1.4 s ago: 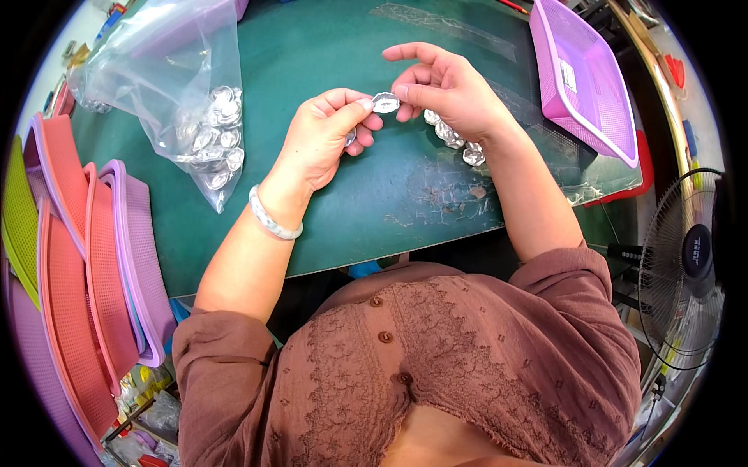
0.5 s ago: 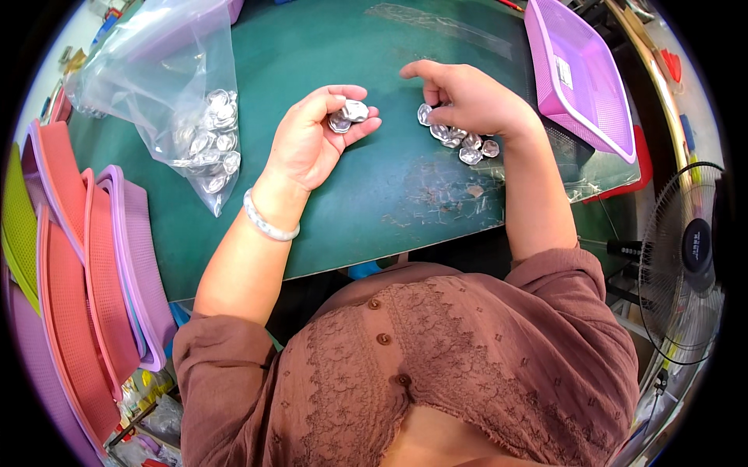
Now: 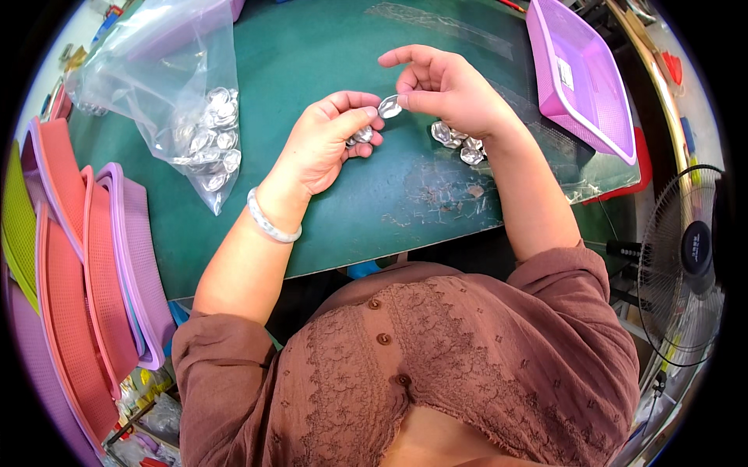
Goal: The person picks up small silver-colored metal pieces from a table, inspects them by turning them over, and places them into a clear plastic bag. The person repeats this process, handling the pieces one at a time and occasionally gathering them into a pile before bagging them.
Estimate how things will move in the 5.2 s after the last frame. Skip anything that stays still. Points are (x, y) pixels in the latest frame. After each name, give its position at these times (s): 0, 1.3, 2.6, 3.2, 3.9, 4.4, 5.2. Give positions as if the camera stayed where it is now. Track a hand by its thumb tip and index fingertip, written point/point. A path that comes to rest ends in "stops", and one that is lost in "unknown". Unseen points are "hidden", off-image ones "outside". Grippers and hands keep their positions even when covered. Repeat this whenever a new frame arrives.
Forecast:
handful of silver metal pieces: (360, 135) (348, 113) (362, 141) (357, 130) (352, 128) (354, 128) (347, 122)
oval silver metal piece: (390, 106) (376, 101) hidden hidden hidden hidden hidden
oval silver metal piece: (441, 132) (441, 132) (387, 100) outside hidden hidden hidden
oval silver metal piece: hidden hidden hidden (454, 113) (452, 112) (382, 99) (372, 95)
left hand: (369, 107)/(380, 106) (368, 109)/(372, 85) (377, 111)/(382, 114) (367, 110)/(376, 102) (363, 104)/(375, 100) (364, 99)/(374, 98) (353, 97)/(363, 90)
right hand: (402, 101)/(386, 68) (410, 104)/(386, 62) (399, 89)/(388, 67) outside (463, 111)/(443, 82) (388, 95)/(378, 68) (391, 87)/(381, 61)

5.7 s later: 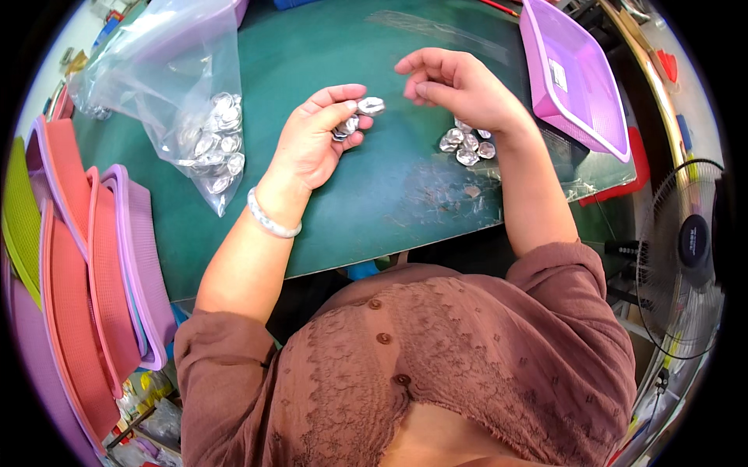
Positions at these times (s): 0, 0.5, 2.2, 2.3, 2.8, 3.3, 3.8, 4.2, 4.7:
handful of silver metal pieces: (345, 127) (345, 130) (355, 140) (355, 140) (355, 140) hidden hidden hidden (355, 148)
oval silver metal piece: hidden (429, 126) (423, 143) stops
left hand: (350, 102)/(359, 92) (353, 105)/(364, 98) (368, 108)/(371, 112) (368, 108)/(372, 112) (367, 108)/(373, 113) (376, 118)/(379, 121) unknown
right hand: (418, 91)/(401, 72) (441, 121)/(423, 100) (399, 107)/(393, 72) (399, 108)/(393, 72) (399, 115)/(391, 71) (406, 110)/(392, 76) (406, 111)/(390, 80) (407, 109)/(390, 79) (399, 113)/(387, 86)

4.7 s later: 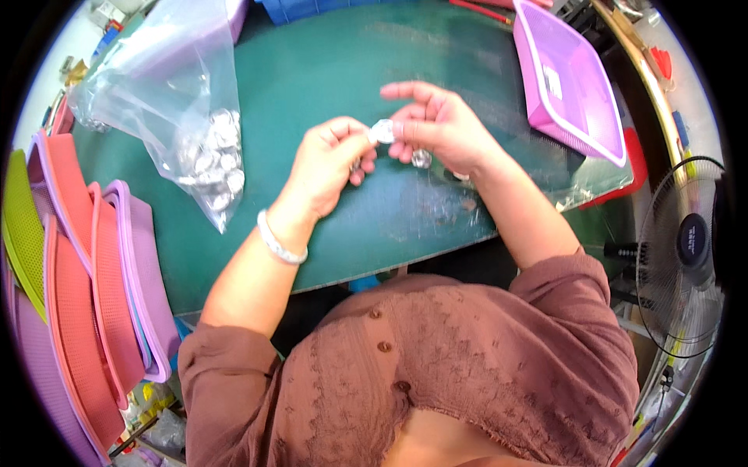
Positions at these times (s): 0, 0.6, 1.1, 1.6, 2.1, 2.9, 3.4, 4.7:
handful of silver metal pieces: (355, 165) (358, 165) (355, 156) (355, 153) (356, 155) (339, 147) (341, 150) (334, 129)
oval silver metal piece: (421, 158) (421, 158) (421, 159) (404, 223) (407, 214) (367, 125) (371, 127) (373, 119)
left hand: (372, 134)/(374, 143) (374, 129)/(379, 144) (369, 124)/(377, 131) (369, 123)/(377, 130) (372, 125)/(380, 132) (348, 114)/(351, 120) (352, 116)/(354, 121) (359, 123)/(360, 105)
right hand: (398, 129)/(386, 102) outside (439, 168)/(416, 131) (419, 227)/(398, 201) (415, 209)/(407, 170) (386, 118)/(378, 89) (387, 120)/(380, 90) (389, 124)/(380, 77)

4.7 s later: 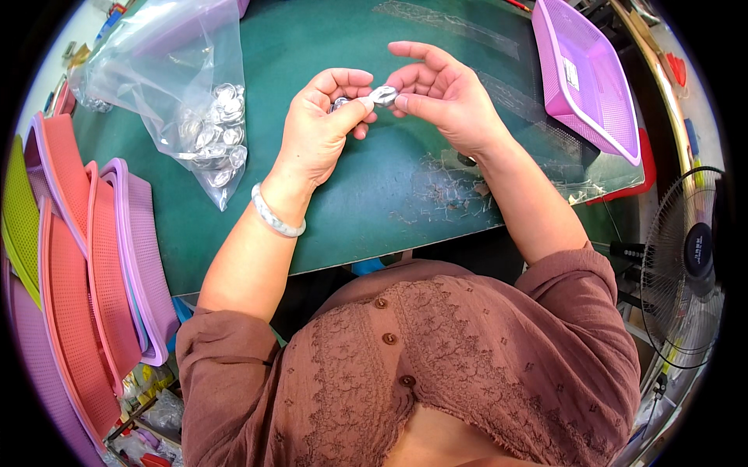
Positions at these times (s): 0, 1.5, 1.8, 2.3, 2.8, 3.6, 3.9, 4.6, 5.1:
handful of silver metal pieces: (341, 104) (349, 121) (353, 118) (347, 117) (324, 104) (346, 123) (347, 125) (345, 123) (324, 106)
oval silver metal piece: (383, 95) (375, 103) (365, 105) hidden hidden hidden hidden hidden hidden
oval silver metal piece: hidden hidden hidden hidden (378, 120) (383, 137) stops
oval silver metal piece: hidden hidden hidden (471, 112) (356, 105) hidden hidden hidden (354, 106)
oval silver metal piece: hidden hidden hidden (469, 145) (358, 132) stops
oval silver metal piece: hidden hidden hidden (477, 134) (365, 120) (372, 126) stops
left hand: (368, 98)/(369, 80) (362, 91)/(365, 80) (363, 92)/(370, 85) (354, 93)/(362, 88) (328, 82)/(334, 71) (361, 91)/(370, 94) (361, 92)/(372, 94) (360, 90)/(369, 96) (326, 74)/(337, 77)
right hand: (399, 100)/(391, 51) (390, 116)/(376, 73) (404, 101)/(394, 64) (483, 152)/(466, 100) (385, 124)/(354, 92) (390, 92)/(374, 66) (396, 83)/(377, 59) (391, 87)/(374, 62) outside

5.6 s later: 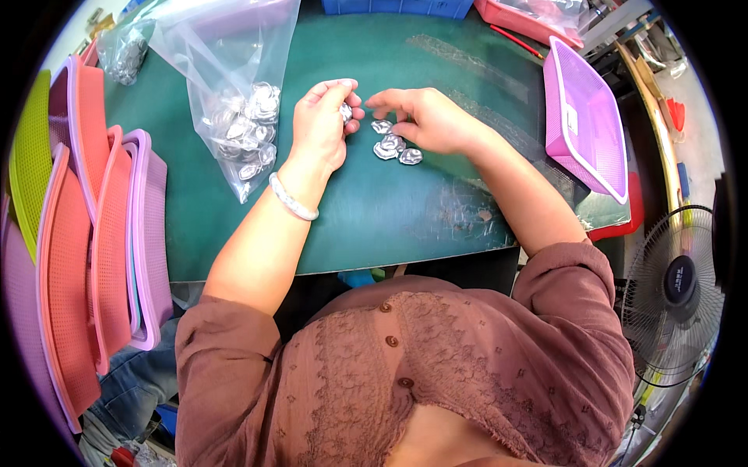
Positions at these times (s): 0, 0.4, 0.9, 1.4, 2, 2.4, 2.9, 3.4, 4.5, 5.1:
handful of silver metal pieces: (345, 112) (348, 114) (366, 129) (370, 137) (373, 137) (375, 141) (366, 120) (369, 119) (362, 122) (381, 147)
oval silver metal piece: hidden hidden (400, 127) (401, 119) (405, 116) (403, 115) (401, 109) (403, 109) hidden hidden
oval silver metal piece: (410, 156) (410, 156) (410, 156) (410, 156) (410, 156) (410, 156) (410, 156) (410, 156) (410, 160) (416, 132)
oval silver metal piece: (381, 126) (399, 130) (405, 129) (412, 128) stops
left hand: (346, 83)/(353, 84) (351, 85)/(356, 88) (382, 102)/(386, 107) (387, 111)/(390, 114) (390, 111)/(393, 112) (393, 112)/(397, 117) (396, 117)/(393, 98) (399, 119)/(397, 107) (369, 105)/(374, 97) (399, 124)/(401, 124)
right hand: (400, 126)/(374, 105) (414, 140)/(385, 116) (407, 120)/(399, 91) (419, 111)/(406, 94) (418, 111)/(407, 94) (415, 113)/(409, 89) (416, 116)/(426, 60) (416, 120)/(431, 55) (415, 158)/(392, 110) (417, 131)/(410, 96)

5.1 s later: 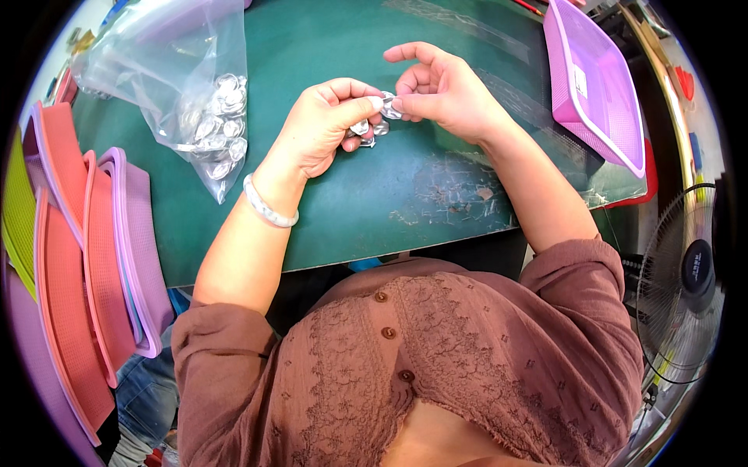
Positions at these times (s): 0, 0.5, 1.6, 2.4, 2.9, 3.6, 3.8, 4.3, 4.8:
handful of silver metal pieces: (359, 126) (354, 118) (351, 115) (335, 100) (340, 106) stops
oval silver metal piece: (389, 106) (385, 97) (378, 92) hidden hidden hidden hidden hidden hidden
oval silver metal piece: (383, 103) (383, 103) (383, 103) (399, 180) (408, 233) (370, 82) (371, 86) (368, 82) (364, 84)
left hand: (376, 97)/(380, 97) (369, 90)/(373, 91) (364, 86)/(370, 69) (341, 72)/(348, 63) (353, 77)/(363, 71) (347, 71)/(352, 77) stops
right hand: (399, 103)/(388, 64) (401, 88)/(389, 62) (402, 85)/(392, 44) (426, 213)/(407, 176) (424, 215)/(412, 183) (382, 73)/(374, 52) (383, 75)/(373, 54) (388, 71)/(378, 57) (385, 75)/(375, 60)

